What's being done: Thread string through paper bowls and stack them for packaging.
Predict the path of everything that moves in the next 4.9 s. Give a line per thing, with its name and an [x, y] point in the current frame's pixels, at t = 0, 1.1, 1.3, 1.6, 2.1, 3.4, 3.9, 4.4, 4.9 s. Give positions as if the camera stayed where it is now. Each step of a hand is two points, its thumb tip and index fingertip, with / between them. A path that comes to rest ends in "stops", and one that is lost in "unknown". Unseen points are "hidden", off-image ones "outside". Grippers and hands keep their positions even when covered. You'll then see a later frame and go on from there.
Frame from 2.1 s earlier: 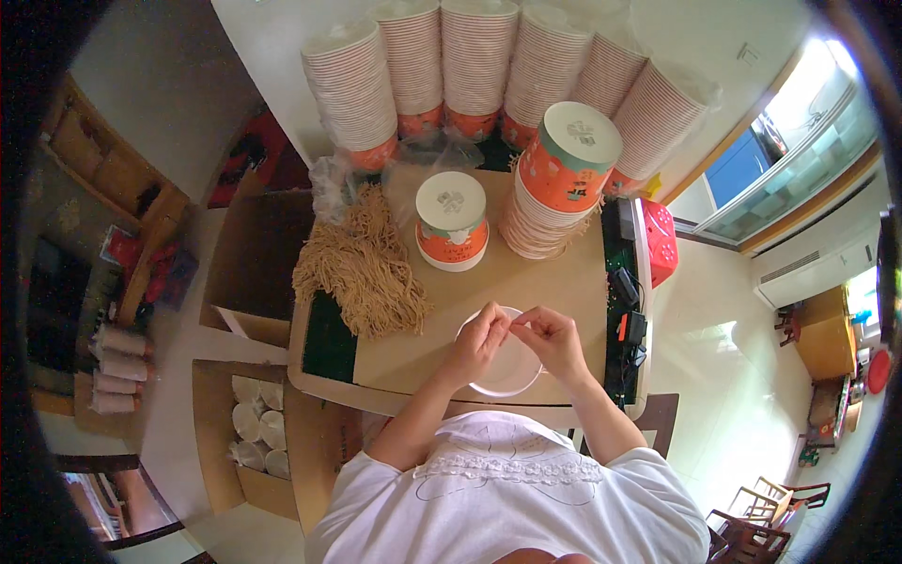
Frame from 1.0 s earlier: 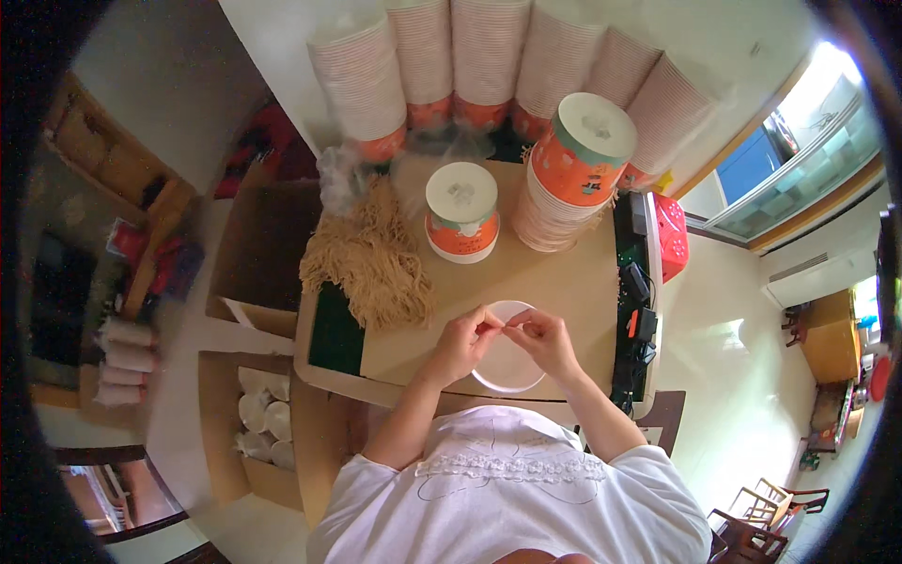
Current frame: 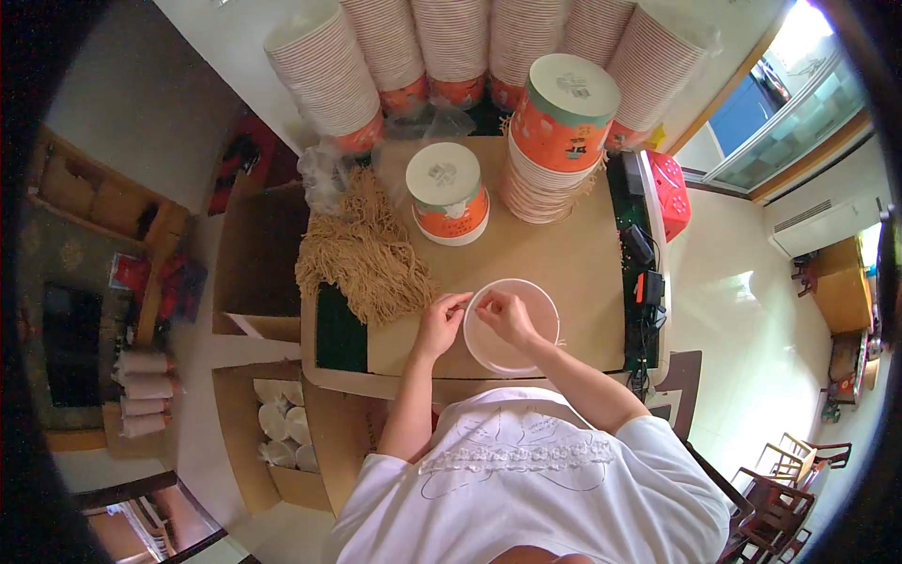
paper bowl with white interior: [512, 327] [519, 322] [521, 321] [522, 322] [524, 322] [532, 321] [536, 332] [538, 336] [546, 341]
tan twine string: [474, 306] [475, 312] [475, 313] [476, 314] [480, 316] [481, 308] [494, 313] [497, 314] [504, 317]
left hand: [462, 309]/[469, 294] [467, 318]/[472, 304] [470, 320]/[473, 306] [470, 319]/[471, 314] [471, 317]/[471, 313] [466, 303]/[470, 302] [487, 320]/[488, 313] [489, 319]/[492, 314] [496, 315]/[496, 321]
right hand: [481, 314]/[484, 309] [481, 314]/[481, 310] [482, 314]/[481, 311] [482, 318]/[482, 312] [484, 319]/[485, 315] [495, 304]/[492, 292] [505, 311]/[502, 300] [507, 314]/[505, 303] [517, 318]/[515, 309]

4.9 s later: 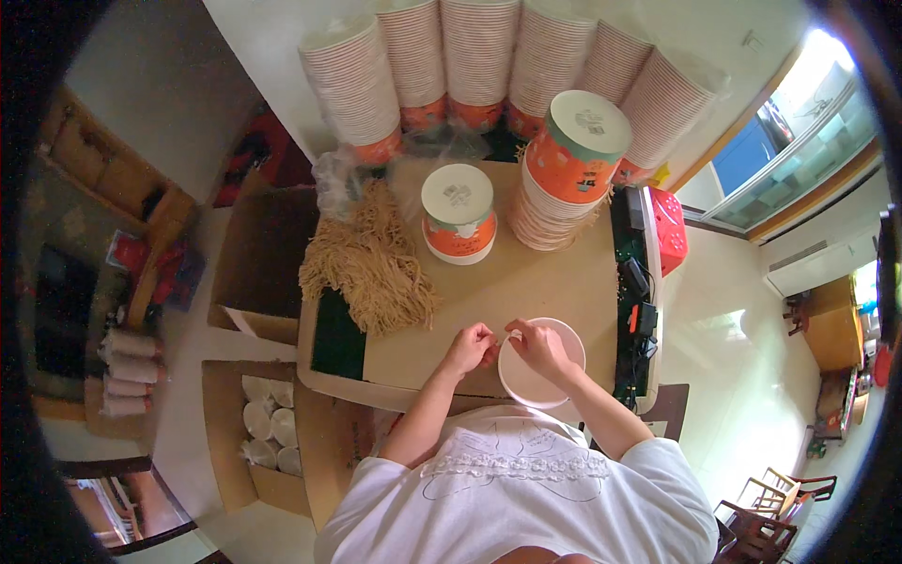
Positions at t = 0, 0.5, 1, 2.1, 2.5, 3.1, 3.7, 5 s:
left hand: [494, 334]/[494, 340] [497, 326]/[500, 332] [499, 324]/[500, 332] [512, 334]/[509, 330] [514, 333]/[511, 327] [507, 340]/[512, 330] [508, 326]/[506, 324] [511, 332]/[514, 326]
right hand: [515, 339]/[513, 329] [497, 357]/[494, 354] [504, 369]/[501, 364] [518, 323]/[517, 323] [519, 320]/[519, 321] [518, 320]/[515, 317] [516, 328]/[517, 330] [519, 319]/[520, 320]

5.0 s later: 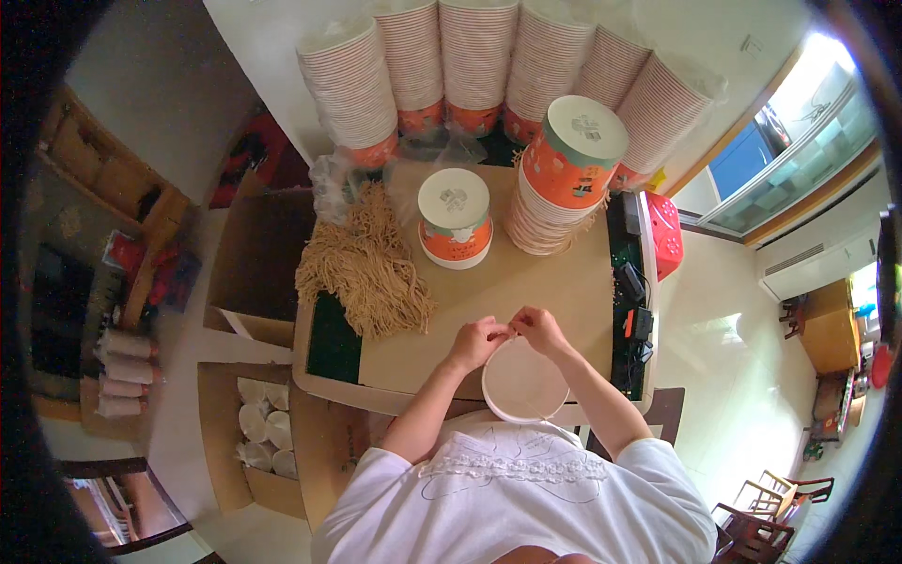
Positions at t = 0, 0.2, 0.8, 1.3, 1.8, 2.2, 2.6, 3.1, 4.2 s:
left hand: [507, 337]/[510, 331] [508, 335]/[511, 329] [506, 336]/[508, 336] [498, 328]/[501, 328] [495, 323]/[501, 328] [489, 324]/[497, 327] [491, 326]/[497, 329] [490, 324]/[494, 329] [499, 331]/[499, 329]

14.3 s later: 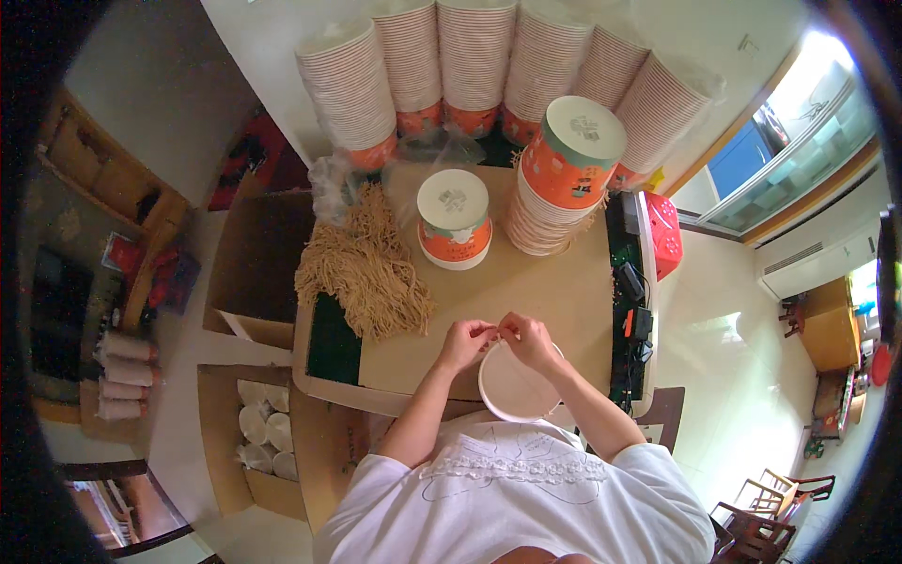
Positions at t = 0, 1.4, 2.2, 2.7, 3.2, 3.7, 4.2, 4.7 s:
paper bowl with white interior: [521, 379] [518, 373] [526, 378] [525, 374] [525, 374] [527, 370] [533, 364] [525, 384]
tan twine string: [498, 333] [495, 346] [510, 328] [509, 331] [519, 336] [511, 331] [505, 327] [508, 341]
left hand: [493, 329]/[496, 327] [489, 325]/[498, 320] [508, 331]/[510, 325] [509, 327]/[509, 325] [511, 324]/[510, 322] [509, 322]/[510, 322] [504, 323]/[505, 322] [506, 335]/[507, 340]
right hand: [505, 331]/[504, 329] [495, 368]/[496, 355] [517, 314]/[514, 316] [516, 322]/[513, 328] [519, 318]/[516, 323] [516, 321]/[514, 329] [510, 331]/[510, 341] [516, 339]/[514, 349]

